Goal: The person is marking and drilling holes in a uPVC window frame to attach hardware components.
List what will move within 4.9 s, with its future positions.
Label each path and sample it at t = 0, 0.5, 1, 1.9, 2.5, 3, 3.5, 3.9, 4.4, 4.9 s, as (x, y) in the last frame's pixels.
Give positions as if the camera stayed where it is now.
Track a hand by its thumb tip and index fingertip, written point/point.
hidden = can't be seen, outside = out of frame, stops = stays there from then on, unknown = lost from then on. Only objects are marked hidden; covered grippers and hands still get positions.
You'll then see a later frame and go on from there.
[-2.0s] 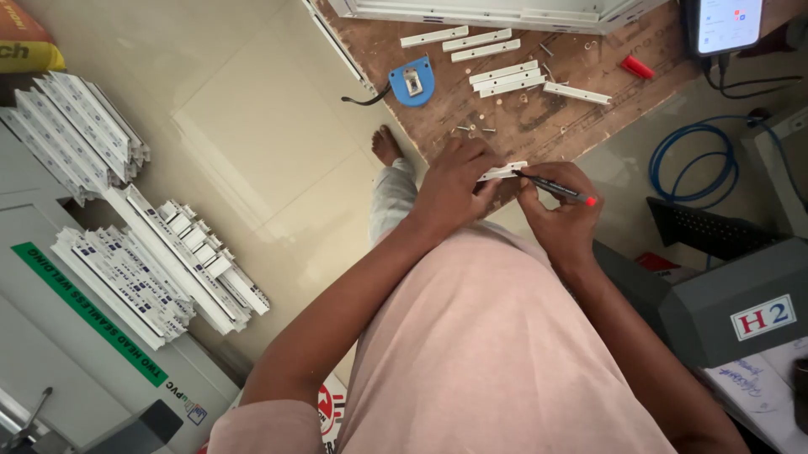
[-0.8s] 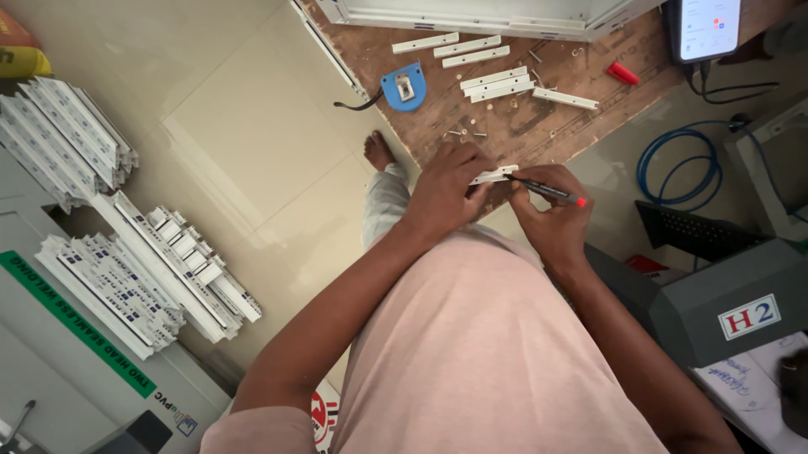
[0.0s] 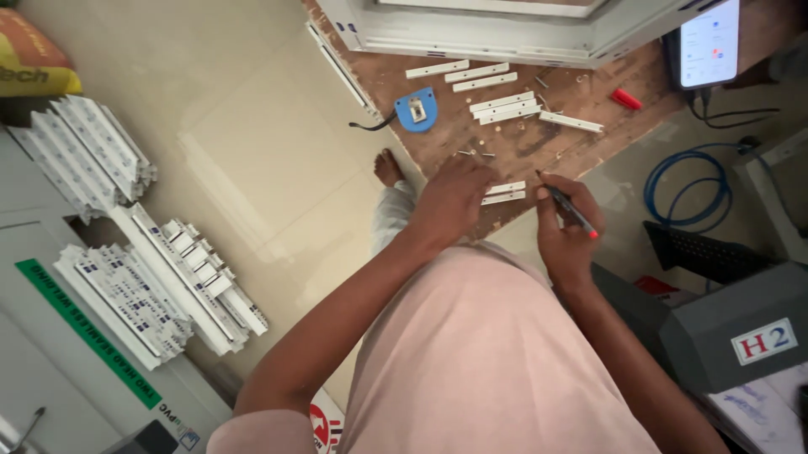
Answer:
black marker pen with red end: (568, 206) (573, 198) (564, 132) (565, 199) (547, 201) (542, 202) (541, 204) (540, 204) (559, 219) (541, 211)
white plastic strip with holes: (504, 188) (393, 71) (385, 61) (398, 66) stops
white plastic strip with holes: (571, 121) (571, 121) (552, 120) (488, 173) (496, 187) (494, 189) stops
left hand: (484, 189)/(493, 178) (375, 83)/(388, 62) (366, 74)/(375, 55) (484, 180)/(491, 160) (488, 208)/(497, 178) (488, 203)/(497, 181) stops
right hand: (541, 190)/(547, 181) (547, 176)/(552, 167) (554, 133)/(554, 114) (533, 188)/(546, 181) (519, 196)/(528, 185) (516, 193)/(529, 185) (516, 194)/(528, 186) (515, 193)/(526, 185) (548, 187)/(540, 176) (514, 203)/(517, 193)

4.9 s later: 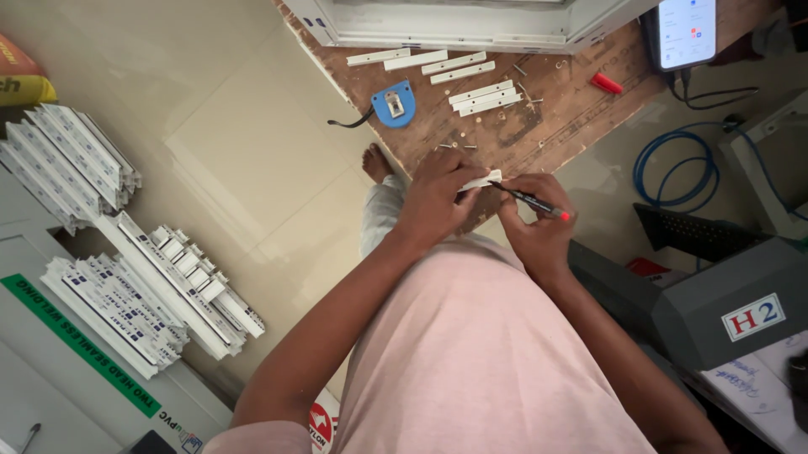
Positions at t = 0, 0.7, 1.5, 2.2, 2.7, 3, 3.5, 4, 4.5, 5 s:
black marker pen with red end: (533, 202) (525, 199) (525, 198) (550, 180) (555, 181) (536, 166) (519, 136) (605, 177) (665, 213) (717, 194)
red marker cap: (607, 83) (607, 83) (607, 83) (607, 83) (607, 83) (607, 83) (607, 83) (607, 83) (616, 120) (625, 160)
white plastic strip with holes: (481, 180) (478, 181) (477, 181) (484, 183) (383, 80) (378, 80) (396, 83) stops
left hand: (477, 192)/(483, 172) (475, 194)/(483, 175) (474, 194)/(482, 173) (472, 184)/(482, 171) (371, 91)/(371, 76) (373, 89)/(372, 75) (367, 89)/(381, 71) (542, 169)/(547, 138) (629, 86)/(632, 79) (614, 167)/(629, 149)
right hand: (505, 194)/(507, 184) (501, 191)/(502, 183) (503, 192)/(500, 181) (529, 168)/(536, 153) (539, 164)/(542, 149) (526, 154)/(530, 141) (512, 136)/(514, 113) (604, 165)/(617, 153) (641, 198)/(652, 200) (678, 186)/(685, 181)

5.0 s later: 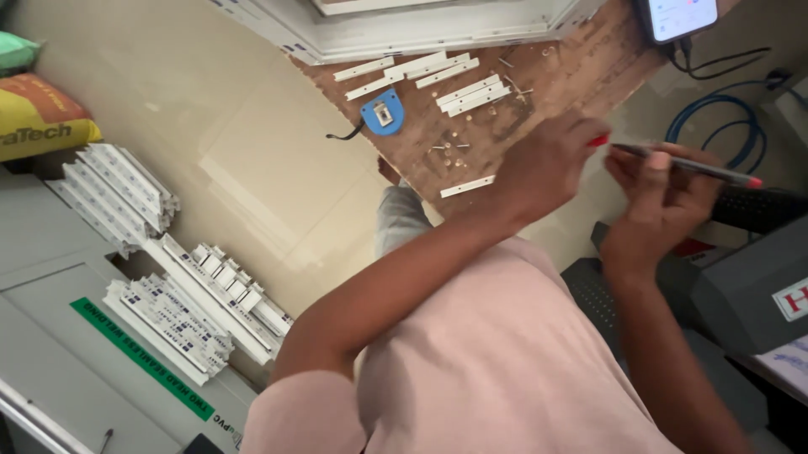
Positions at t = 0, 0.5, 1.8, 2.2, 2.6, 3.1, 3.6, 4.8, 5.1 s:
black marker pen with red end: (688, 165) (618, 160) (545, 88) stops
red marker cap: (598, 140) (543, 155) (518, 132) stops
orange and black cordless drill: hidden hidden hidden hidden hidden outside outside (777, 131) (726, 213)
left hand: (590, 149)/(603, 128) (541, 161)/(551, 146) (488, 248)/(455, 241) (490, 246)/(477, 217) (447, 211)/(432, 191) (454, 128)/(462, 116) (502, 109)/(506, 100) (574, 104)/(570, 105) (546, 109)/(548, 106)
right hand: (659, 160)/(667, 153) (588, 156)/(598, 149) (559, 230)/(581, 232) outside/(486, 427) (493, 285)/(482, 226) (601, 114)/(616, 73) (651, 72)/(677, 38) (714, 175)/(786, 168) (651, 234)/(717, 224)

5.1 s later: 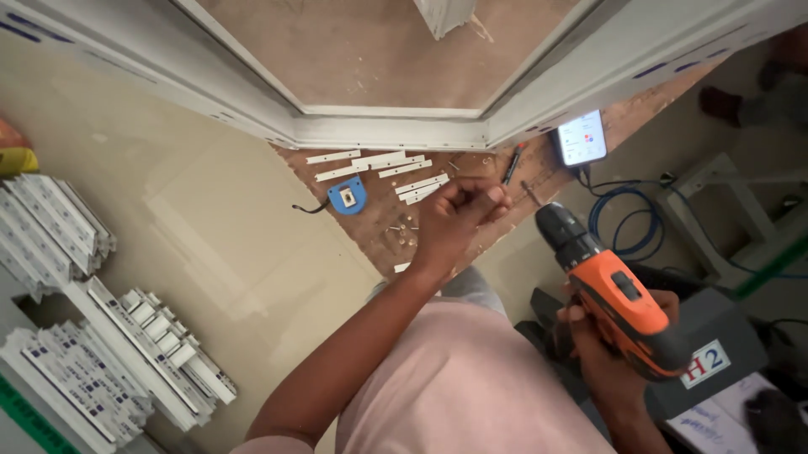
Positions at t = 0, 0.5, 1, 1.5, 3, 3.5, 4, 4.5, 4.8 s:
orange and black cordless drill: (616, 293) (530, 329) (473, 333) (481, 324) (476, 323) (480, 322) (479, 321) (471, 320) (465, 323)
white plastic strip with holes: (403, 267) (403, 267) (403, 267) (403, 267) (403, 267) (403, 267) (403, 267) (400, 269) (372, 162)
white plastic strip with holes: (423, 189) (423, 189) (423, 189) (423, 189) (409, 192) (405, 179) (410, 192) (402, 198) (402, 198)
small metal screw: (505, 189) (456, 210) (424, 217) (439, 209) (441, 205) (445, 205) (443, 206) (436, 205) (432, 207)
left hand: (494, 191)/(496, 188) (442, 202)/(449, 193) (412, 205)/(419, 195) (356, 197)/(353, 175) (394, 202)/(393, 182) (391, 194)/(388, 183) (393, 194)/(397, 176) (387, 279)/(389, 262) (361, 171)/(364, 156)
right hand: (573, 302)/(620, 297) (514, 329)/(568, 312) (472, 334)/(489, 329) (474, 327)/(532, 314) (472, 323)/(523, 315) (476, 323)/(524, 315) (477, 322)/(523, 318) (473, 326)/(523, 316) (469, 329)/(517, 321)

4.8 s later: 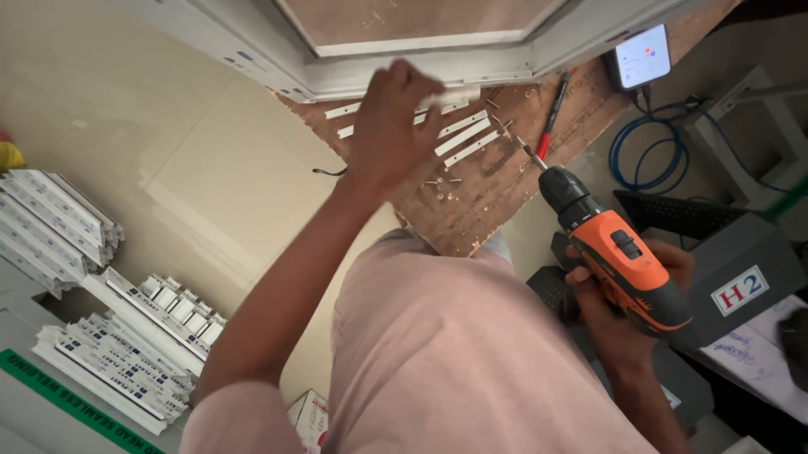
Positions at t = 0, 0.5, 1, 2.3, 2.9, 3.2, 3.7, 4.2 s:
orange and black cordless drill: (619, 255) (606, 256) (605, 199) (485, 88) (452, 81) (442, 65) (462, 63) (458, 61)
white plastic strip with holes: (451, 96) (443, 81) (426, 84) (397, 94) (392, 96) stops
small metal screw: (521, 141) (505, 146) (472, 112) hidden hidden hidden hidden hidden
left hand: (434, 110)/(437, 91) (434, 95)/(438, 68) (435, 99)/(436, 63) (427, 101)/(431, 60) (426, 102)/(429, 62) stops
right hand: (576, 270)/(638, 254) (569, 271)/(627, 249) (575, 244)/(579, 183) (467, 128)/(490, 67) (436, 118)/(457, 58) (434, 110)/(445, 41) (456, 111)/(452, 61) (451, 107)/(451, 42)

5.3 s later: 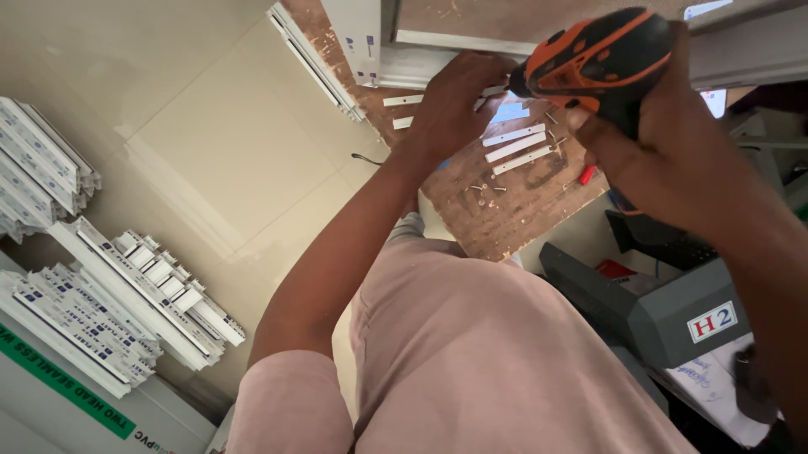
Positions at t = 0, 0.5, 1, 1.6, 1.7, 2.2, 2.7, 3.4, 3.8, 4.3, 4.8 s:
orange and black cordless drill: (600, 71) (594, 72) (599, 68) (597, 71) (596, 67) (645, 63) (637, 213) (616, 210) (622, 209) (627, 211) (623, 217)
white plastic strip with holes: (495, 91) (492, 91) (491, 90) (491, 89) (491, 89) (505, 80) (527, 75) (527, 72) (528, 69) (521, 75) (521, 75)
left hand: (496, 99)/(511, 63) (493, 98)/(508, 66) (494, 96)/(510, 64) (495, 96)/(509, 63) (496, 95)/(509, 64) (497, 94)/(513, 54) (506, 88)/(521, 60) (517, 81)/(518, 68) (520, 81)/(521, 66) (527, 162)/(541, 128) (493, 186)/(497, 178)
right hand: (575, 116)/(604, 48) (573, 122)/(609, 51) (587, 125)/(580, 67) (575, 120)/(575, 85) (576, 120)/(591, 49) (605, 118)/(591, 70) (617, 235)/(648, 206) (597, 238)/(631, 188) (602, 234)/(637, 190) (610, 236)/(646, 191) (606, 242)/(643, 196)

